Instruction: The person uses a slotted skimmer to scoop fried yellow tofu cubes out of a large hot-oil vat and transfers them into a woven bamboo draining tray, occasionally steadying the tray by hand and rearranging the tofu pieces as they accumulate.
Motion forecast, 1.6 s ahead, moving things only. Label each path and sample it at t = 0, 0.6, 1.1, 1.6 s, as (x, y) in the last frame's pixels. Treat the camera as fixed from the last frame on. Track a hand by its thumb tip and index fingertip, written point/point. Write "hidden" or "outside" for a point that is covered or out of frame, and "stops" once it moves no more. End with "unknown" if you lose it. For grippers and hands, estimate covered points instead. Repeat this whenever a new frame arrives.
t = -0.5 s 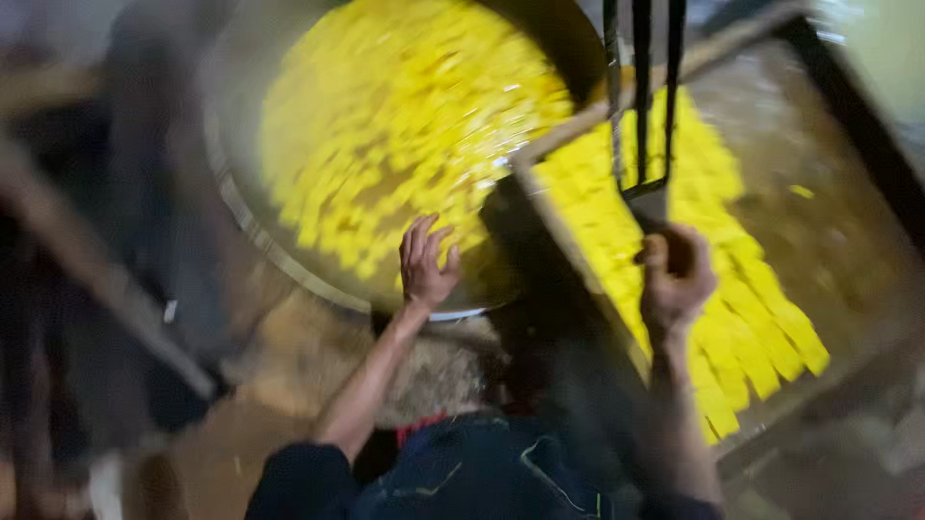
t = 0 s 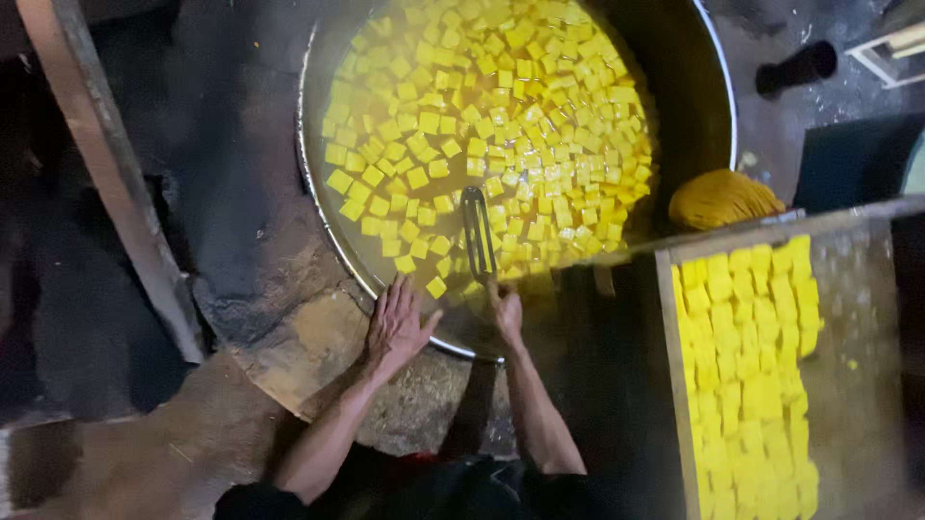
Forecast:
long dark slotted skimmer: (480, 243) (492, 137) (482, 249) (435, 171)
scoop of yellow tofu cubes: hidden (498, 98) (462, 113) (424, 129)
left hand: (442, 311)/(422, 282) (442, 323)/(421, 304) (445, 314)/(425, 298) (435, 314)/(416, 294)
right hand: (486, 264)/(490, 281) (488, 170)/(485, 181) (487, 259)/(500, 265) (463, 211)/(463, 217)

